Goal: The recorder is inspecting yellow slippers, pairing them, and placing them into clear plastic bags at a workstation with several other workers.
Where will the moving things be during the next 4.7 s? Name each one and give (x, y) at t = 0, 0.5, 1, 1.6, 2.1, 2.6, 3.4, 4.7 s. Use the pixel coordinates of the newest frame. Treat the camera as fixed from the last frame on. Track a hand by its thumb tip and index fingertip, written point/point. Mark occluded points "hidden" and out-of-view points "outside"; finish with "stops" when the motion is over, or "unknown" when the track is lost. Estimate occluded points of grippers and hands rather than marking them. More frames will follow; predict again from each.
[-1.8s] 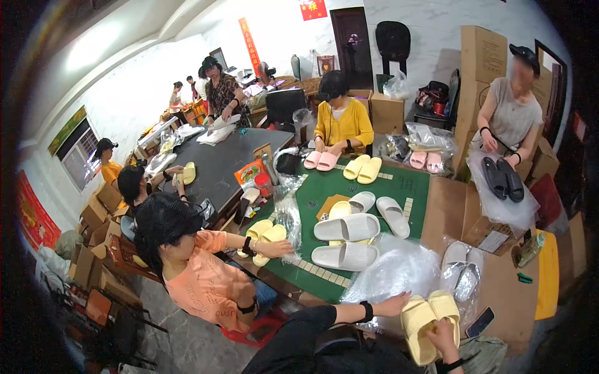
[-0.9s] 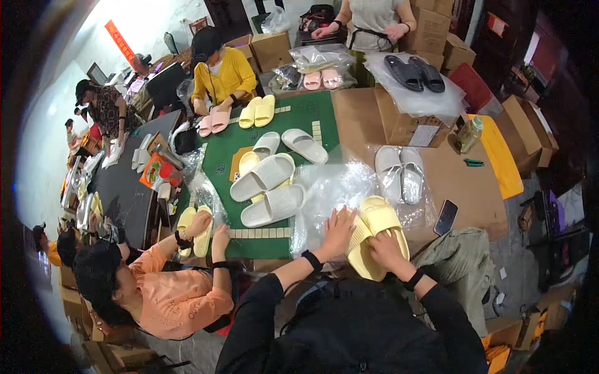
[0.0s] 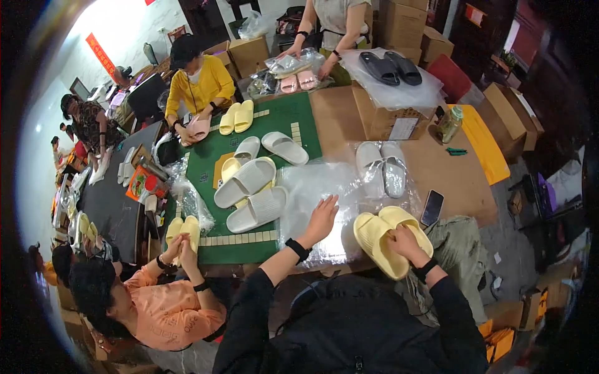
pair of yellow slippers: (391, 240) (375, 258) (374, 232) (356, 207) (357, 183) (345, 195) (339, 201) (326, 222)
clear plastic bag: (318, 208) (322, 200) (320, 201) (347, 176) (360, 168) (342, 183) (329, 204) (323, 209)
left hand: (335, 209)/(336, 196) (346, 224)/(348, 212) (340, 228)/(341, 213) (344, 233)/(354, 211) (352, 251)/(373, 231) (329, 233)/(329, 211) (322, 238)/(324, 222) (281, 183)/(293, 177)
right hand: (390, 239)/(392, 238) (382, 255)/(381, 252) (365, 240)/(366, 236) (353, 230)/(352, 215) (355, 219)/(357, 204) (342, 206)/(348, 197) (342, 210)/(345, 193) (386, 191)/(392, 191)

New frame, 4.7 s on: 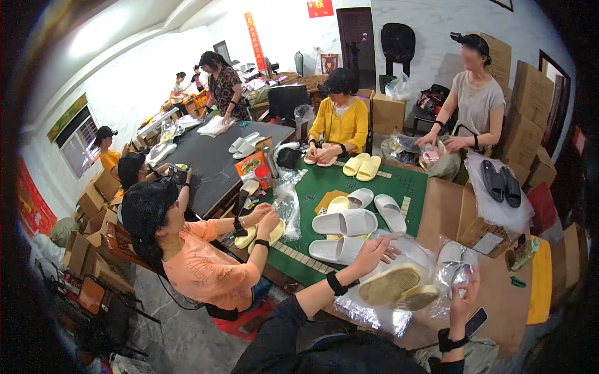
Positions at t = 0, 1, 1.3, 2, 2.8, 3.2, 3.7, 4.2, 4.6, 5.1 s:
pair of yellow slippers: (400, 287) (408, 275) (416, 274) (413, 275) (414, 276) (415, 281) (415, 278) (416, 279) (413, 281) (421, 275)
clear plastic bag: (404, 276) (403, 262) (412, 262) (410, 263) (415, 264) (421, 258) (421, 266) (419, 267) (410, 270) (427, 267)
left hand: (388, 239)/(397, 240) (269, 349)/(242, 345) outside outside outside (416, 292)/(422, 263) (400, 275)/(403, 252) (409, 265)/(401, 235) (412, 268)/(412, 247) (413, 239)/(419, 238)
right hand: (454, 286)/(459, 288) (449, 284)/(454, 287) (455, 283)/(458, 287) (451, 282)/(454, 285) (452, 281)/(455, 283) (454, 280)/(457, 284) (454, 287)/(457, 290) (454, 290)/(458, 293) (454, 293)/(458, 295) (472, 279)/(476, 283)

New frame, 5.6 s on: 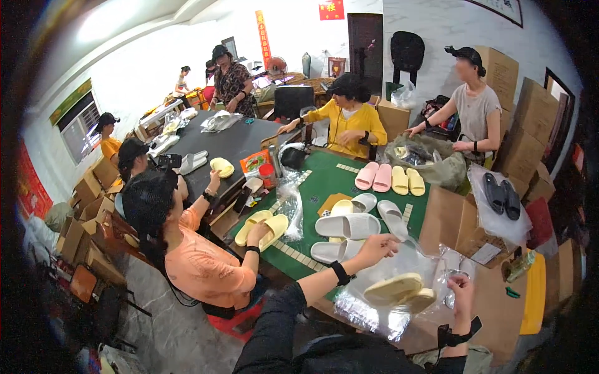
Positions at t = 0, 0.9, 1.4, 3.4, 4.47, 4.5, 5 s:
pair of yellow slippers: (400, 292) (393, 280) (390, 278) (407, 301) (458, 260) (464, 253) (458, 270)
clear plastic bag: (404, 280) (399, 275) (394, 271) (401, 308) (452, 258) (458, 252) (452, 279)
left hand: (393, 243)/(399, 240) (373, 242)/(379, 240) (376, 240)/(380, 239) (400, 294)/(414, 294) (392, 269)/(395, 265) (389, 268)/(393, 264) (382, 285)/(386, 282)
right hand: (450, 283)/(452, 277) (451, 282)/(446, 280) (444, 288)/(439, 285) (414, 301)/(414, 294) (485, 263)/(483, 257) (493, 258)/(492, 252) (450, 301)/(450, 300)

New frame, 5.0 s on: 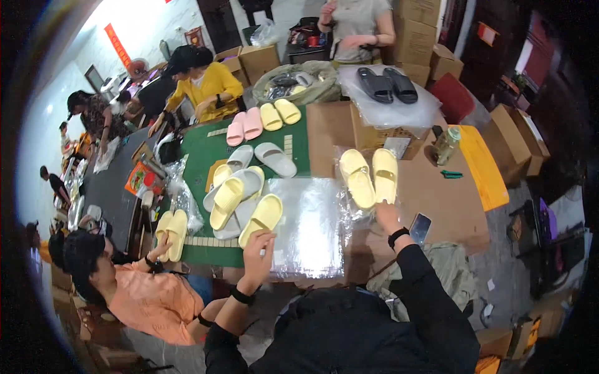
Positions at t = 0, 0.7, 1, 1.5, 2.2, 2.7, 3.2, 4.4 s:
pair of yellow slippers: (244, 212) (244, 212) (244, 212) (244, 212) (260, 208) (280, 209) (303, 223) (307, 221)
clear plastic bag: (306, 227) (306, 227) (287, 228) (263, 236) (233, 239) (231, 247) (156, 252) (156, 252)
left hand: (271, 240)/(273, 234) (291, 269)/(288, 255) (294, 270)/(295, 260) (250, 232)/(251, 220) (278, 223)/(282, 205) (283, 208)/(283, 189) (308, 226)/(300, 206) (297, 277)/(304, 263)
right hand: (380, 211)/(379, 210) (359, 224)/(357, 206) (321, 253)/(316, 243) (314, 267)/(314, 262) (325, 267)/(321, 259) (331, 269)/(324, 257) (330, 271)/(320, 257) (299, 234)/(302, 219)

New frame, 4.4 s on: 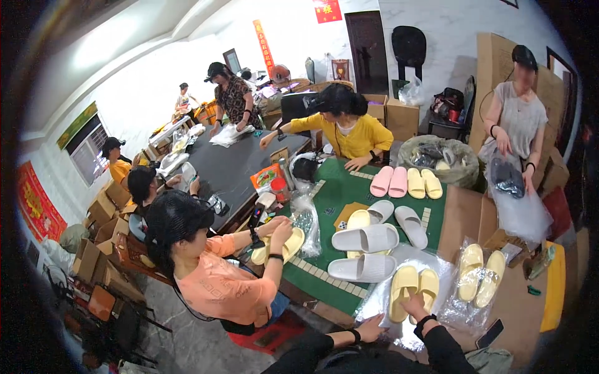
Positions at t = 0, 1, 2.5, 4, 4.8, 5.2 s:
pair of yellow slippers: (414, 293) (423, 326) (426, 330) (424, 284) (436, 279) (428, 287)
clear plastic bag: (412, 285) (425, 287) (451, 305) (452, 287) (455, 287) (452, 308)
left hand: (376, 337)/(389, 328) (380, 321)/(393, 312) (411, 314)/(418, 304) (412, 331)/(427, 319) (404, 321)/(419, 306) (402, 334)/(423, 322)
right hand: (399, 301)/(407, 289) (428, 327)/(424, 322) (423, 331)/(424, 326) (415, 300)/(420, 292) (422, 294)/(430, 288) (418, 291)/(424, 288)

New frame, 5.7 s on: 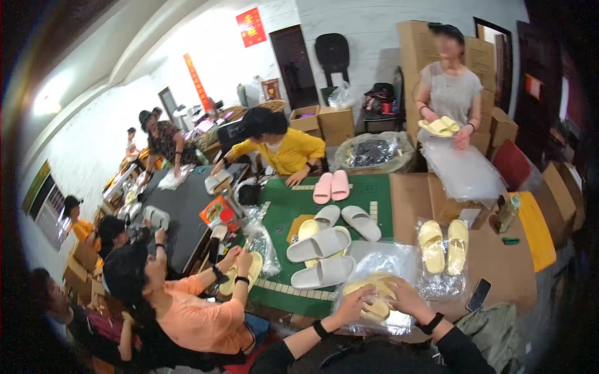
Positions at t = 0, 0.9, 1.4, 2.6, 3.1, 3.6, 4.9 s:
pair of yellow slippers: (373, 296) (393, 293) (390, 292) (389, 294) (382, 290) (381, 291) (388, 298)
clear plastic bag: (375, 296) (390, 283) (388, 289) (386, 293) (383, 285) (384, 287) (392, 298)
left hand: (361, 300)/(375, 288) (359, 275)/(355, 254) (350, 272)/(353, 264) (348, 267)/(359, 267) (350, 268)/(353, 263) (354, 277)/(353, 264) (361, 291)/(362, 286)
right hand: (387, 297)/(387, 283) (424, 278)/(420, 285) (438, 275)/(433, 274) (442, 278)/(437, 278) (436, 279)/(431, 277) (430, 287)/(428, 274) (439, 276)/(452, 260)

